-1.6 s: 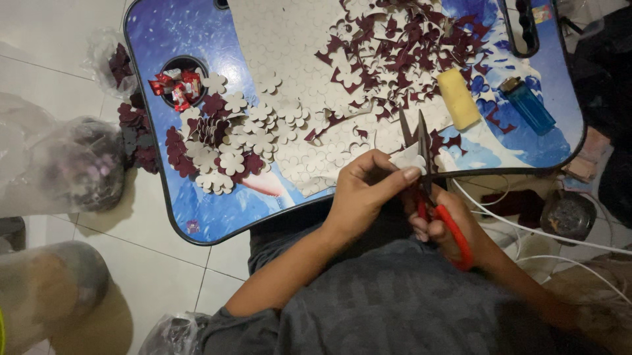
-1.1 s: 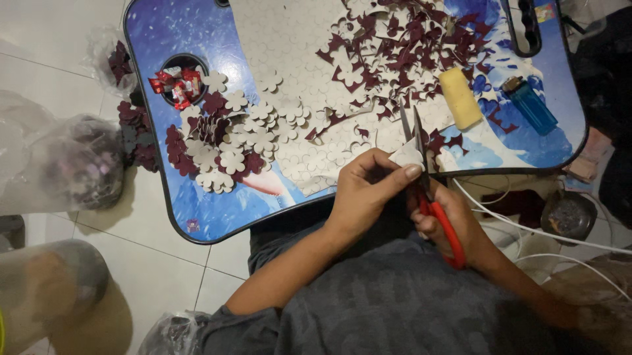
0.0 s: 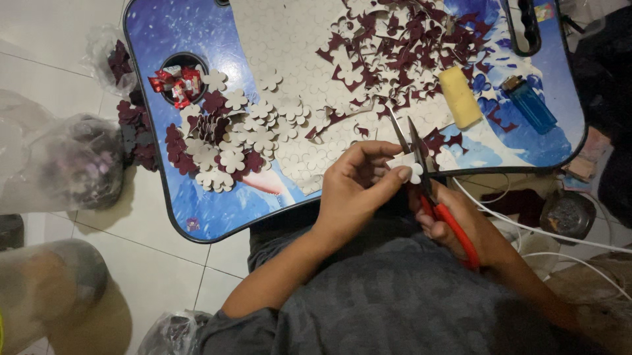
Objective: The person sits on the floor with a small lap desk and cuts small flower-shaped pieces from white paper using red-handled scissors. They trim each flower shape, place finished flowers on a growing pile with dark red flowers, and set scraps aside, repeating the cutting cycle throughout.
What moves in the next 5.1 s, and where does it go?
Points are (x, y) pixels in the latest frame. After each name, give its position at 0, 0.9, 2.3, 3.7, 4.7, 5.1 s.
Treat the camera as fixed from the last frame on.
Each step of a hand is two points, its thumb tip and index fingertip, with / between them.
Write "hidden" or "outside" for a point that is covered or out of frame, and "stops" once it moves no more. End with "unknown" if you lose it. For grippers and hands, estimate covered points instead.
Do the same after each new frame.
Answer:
small white paper flower cutout: (407, 167) (392, 166) (395, 165) (396, 161) (392, 158) (403, 158)
left hand: (403, 174)/(398, 150) (383, 162)/(376, 136) (390, 167)/(369, 119) (393, 166)/(366, 115) (386, 163)/(364, 120) (401, 164)/(397, 161)
right hand: (439, 226)/(419, 212) (436, 231)/(429, 221) (437, 233)/(419, 214) (434, 233)/(418, 214) (430, 232)/(421, 216) (431, 226)/(408, 207)

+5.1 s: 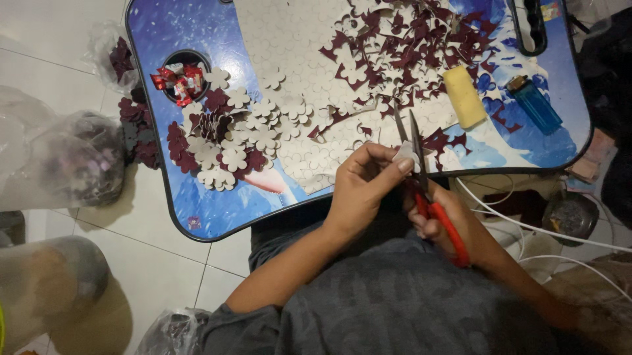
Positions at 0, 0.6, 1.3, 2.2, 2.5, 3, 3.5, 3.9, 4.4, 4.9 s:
small white paper flower cutout: (406, 158) (409, 160) (413, 171) (395, 165) (390, 161) (396, 163) (399, 162) (396, 157) (389, 153) (387, 155)
left hand: (403, 164)/(399, 161) (406, 167)/(401, 165) (408, 172)/(404, 154) (386, 159)/(380, 136) (380, 152)/(372, 130) (398, 162)/(381, 125) (405, 172)/(390, 132) (399, 167)/(383, 126) (390, 159)/(370, 122) (383, 156)/(360, 118)
right hand: (433, 227)/(410, 207) (427, 224)/(414, 207) (446, 230)/(409, 197) (443, 233)/(426, 217) (432, 236)/(428, 222) (438, 230)/(412, 208) (434, 230)/(416, 205) (430, 230)/(419, 208) (429, 231)/(428, 219) (423, 235)/(432, 222)

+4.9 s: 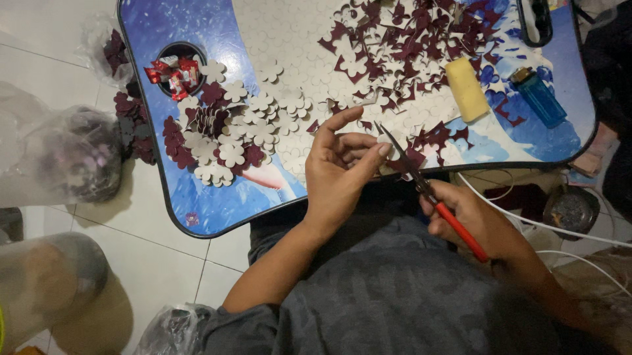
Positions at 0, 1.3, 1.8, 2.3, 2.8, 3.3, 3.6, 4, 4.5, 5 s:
small white paper flower cutout: (387, 149) (400, 152) (408, 151) (409, 152) (416, 164) (418, 169) (419, 171) (415, 169) (409, 166) (401, 161)
left hand: (384, 151)/(360, 112) (393, 157)/(390, 146) (401, 158)/(401, 156) (404, 158)/(401, 155) (413, 167)/(406, 152) (414, 174)/(409, 158) (416, 175)/(411, 160) (412, 174)/(408, 156) (402, 167)/(403, 153) (397, 163)/(393, 140)
right hand: (423, 230)/(432, 217) (436, 220)/(417, 211) (438, 218)/(420, 206) (431, 219)/(420, 205) (445, 226)/(410, 195) (451, 237)/(405, 173) (448, 228)/(407, 179) (450, 225)/(408, 182) (442, 228)/(425, 211) (437, 227)/(428, 208)

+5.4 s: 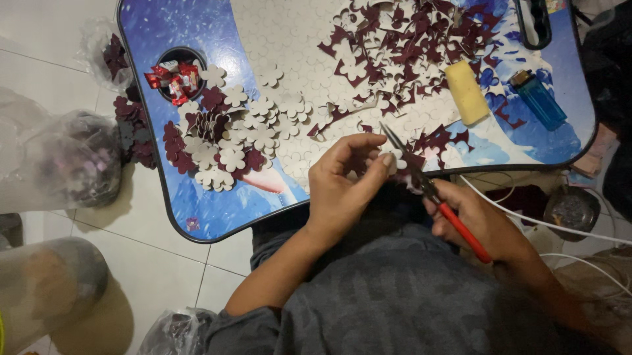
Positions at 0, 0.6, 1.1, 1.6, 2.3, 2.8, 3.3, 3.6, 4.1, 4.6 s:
red-handled scissors: (432, 192) (441, 182) (446, 179) (441, 180) (428, 183) (433, 184) (433, 181) (433, 182) (433, 182) (429, 186)
white paper strip with dark red back: hidden (406, 168) (396, 151) (385, 133) (391, 130) (402, 141) (402, 152) (402, 152) (399, 152) (393, 151)
left hand: (387, 159)/(383, 140) (364, 142)/(361, 120) (398, 194)/(424, 166) (380, 138)/(382, 122) (391, 134)/(384, 122) (396, 153)/(384, 134) (398, 161)/(388, 139) (400, 163)/(389, 135) (395, 161)/(387, 133) (395, 155)/(381, 121)
right hand: (432, 230)/(435, 217) (440, 209)/(433, 205) (448, 208)/(435, 203) (445, 210)/(431, 206) (426, 214)/(409, 198) (440, 219)/(407, 192) (440, 213)/(409, 194) (436, 216)/(407, 192) (439, 219)/(419, 205) (429, 220)/(418, 205)

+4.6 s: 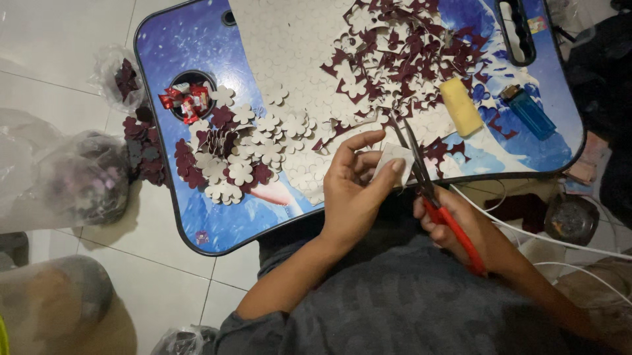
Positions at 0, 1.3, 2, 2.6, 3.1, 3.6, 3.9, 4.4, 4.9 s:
white paper strip with dark red back: (394, 164) (388, 165) (392, 170) (387, 170) (406, 175) (420, 179) (416, 176) (415, 188) (400, 185)
left hand: (396, 166)/(381, 135) (390, 168)/(356, 122) (398, 183)/(365, 123) (391, 174)/(360, 117) (405, 182)/(392, 153) (422, 189)/(413, 175) (415, 181)/(407, 166) (414, 186)/(405, 165) (398, 181)/(394, 165)
right hand: (432, 230)/(420, 215) (439, 238)/(422, 218) (442, 245)/(424, 222) (437, 248)/(430, 232) (452, 240)/(416, 214) (452, 236)/(402, 191) (439, 235)/(416, 210) (451, 239)/(408, 199) (439, 242)/(425, 224)

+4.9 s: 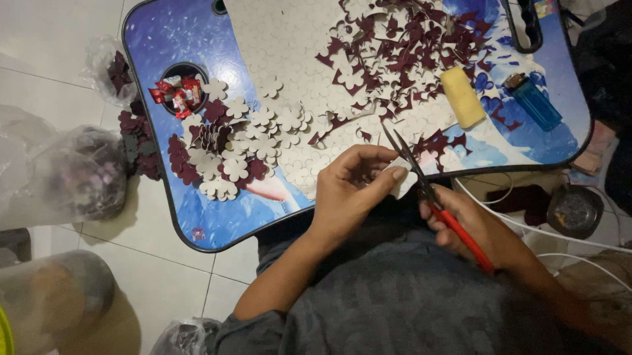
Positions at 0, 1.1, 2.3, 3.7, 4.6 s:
white paper strip with dark red back: (400, 177) (389, 168) (382, 165) (396, 150) (403, 154)
left hand: (397, 174)/(394, 157) (395, 173)/(374, 123) (384, 163)/(354, 116) (396, 158)/(384, 131) (400, 164)/(380, 124)
right hand: (439, 236)/(425, 217) (434, 235)/(415, 208) (436, 235)/(425, 212) (443, 227)/(419, 213) (445, 231)/(414, 200)

